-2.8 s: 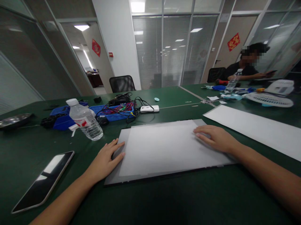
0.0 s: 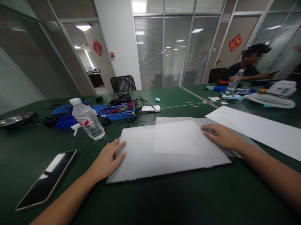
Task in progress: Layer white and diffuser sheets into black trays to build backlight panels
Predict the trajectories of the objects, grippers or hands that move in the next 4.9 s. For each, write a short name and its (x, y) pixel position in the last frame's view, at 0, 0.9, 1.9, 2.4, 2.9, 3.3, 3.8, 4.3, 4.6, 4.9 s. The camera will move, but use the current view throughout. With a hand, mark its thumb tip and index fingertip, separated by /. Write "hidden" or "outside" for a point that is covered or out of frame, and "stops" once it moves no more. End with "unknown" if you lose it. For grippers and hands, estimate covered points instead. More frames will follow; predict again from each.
black panel tray: (167, 149) (167, 148) (167, 149) (167, 150) (167, 149) (167, 149) (165, 154) (167, 166) (167, 150) (167, 150)
opaque white sheet: (261, 129) (261, 129) (261, 129) (261, 129) (263, 129) (250, 129) (209, 132) (189, 138) (175, 151) (169, 150)
translucent diffuser sheet: (200, 136) (178, 143) (168, 149) (167, 149) (166, 149) (166, 149) (166, 149) (166, 149) (166, 149) hidden
right hand: (204, 133)/(201, 130) (200, 133)/(197, 131) (199, 135)/(195, 133) (199, 135)/(195, 133) (224, 124)/(228, 125) (214, 124)/(214, 125) (203, 132)/(198, 127) (208, 130)/(209, 126) (195, 135)/(195, 128) (192, 139)/(192, 133)

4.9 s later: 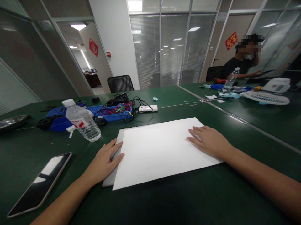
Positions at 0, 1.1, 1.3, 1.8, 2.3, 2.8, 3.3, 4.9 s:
black panel tray: (164, 150) (164, 151) (164, 151) (164, 149) (168, 145) (171, 144) (171, 143) hidden
opaque white sheet: (165, 150) (163, 150) (162, 150) (163, 147) (167, 142) (168, 137) (167, 133) hidden
left hand: (123, 154)/(122, 143) (119, 150)/(120, 143) (118, 151)/(120, 143) (120, 151)/(120, 141) (119, 151)/(119, 141) (120, 155)/(120, 140) (118, 153)/(121, 144) (119, 143)/(117, 136)
right hand: (188, 138)/(189, 132) (197, 129)/(197, 122) (200, 128)/(202, 126) unknown

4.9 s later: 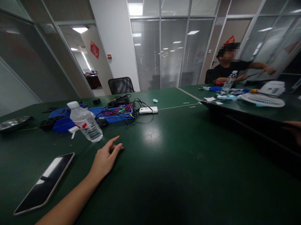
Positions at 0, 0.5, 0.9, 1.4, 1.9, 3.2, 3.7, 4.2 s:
black panel tray: hidden hidden hidden (167, 148) (164, 148) (163, 150) (164, 154) (162, 149)
opaque white sheet: hidden hidden (261, 122) (261, 122) (260, 124) (191, 134) (166, 143) (163, 146)
left hand: (121, 144)/(119, 137) (121, 143)/(120, 138) (120, 143)/(120, 139) (123, 148)/(125, 143) (124, 151)/(124, 145) (122, 150)/(124, 145) (123, 150)/(122, 143) (122, 151)/(121, 143)

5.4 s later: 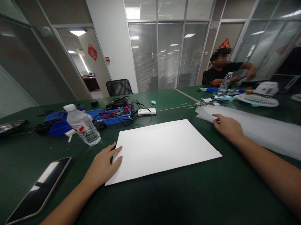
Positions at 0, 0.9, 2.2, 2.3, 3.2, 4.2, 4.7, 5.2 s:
translucent diffuser sheet: hidden (253, 126) (253, 126) (253, 126) (252, 127) (247, 124) (193, 134) (186, 137)
translucent diffuser sheet: (254, 128) (196, 133) (164, 149) (161, 148) stops
right hand: (215, 120)/(214, 115) (203, 126)/(202, 125) (191, 135)/(189, 134) (189, 137)/(187, 136) (214, 124)/(216, 123) (215, 118)/(219, 119) (189, 144)/(184, 139) (203, 128)/(203, 125)

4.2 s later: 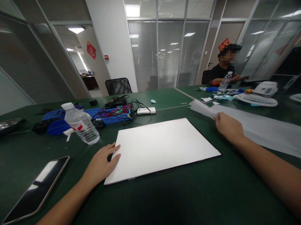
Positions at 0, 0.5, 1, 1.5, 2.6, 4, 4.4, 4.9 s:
translucent diffuser sheet: (247, 124) (192, 134) (185, 136) (167, 149) (160, 148) (160, 148) hidden hidden
translucent diffuser sheet: (268, 133) (268, 133) (268, 133) (268, 133) (255, 126) (197, 132) (175, 144) (165, 147)
right hand: (214, 117)/(218, 119) (189, 143)/(183, 138) (203, 127)/(202, 125) (188, 136)/(186, 133) (221, 123)/(225, 123) (210, 125)/(212, 121) (196, 129)/(198, 125) (188, 134)/(189, 128)

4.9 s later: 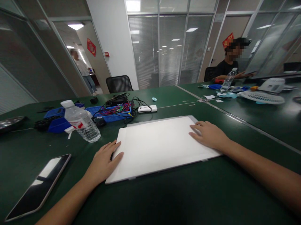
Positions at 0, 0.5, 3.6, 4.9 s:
opaque white sheet: (160, 147) (160, 146) (164, 140) hidden
translucent diffuser sheet: (167, 146) (162, 146) (160, 140) hidden
left hand: (122, 153)/(120, 144) (122, 154)/(120, 144) (115, 157)/(122, 149) (118, 151)/(118, 144)
right hand: (190, 133)/(191, 127) (187, 136)/(186, 130) (224, 142)/(231, 131) unknown

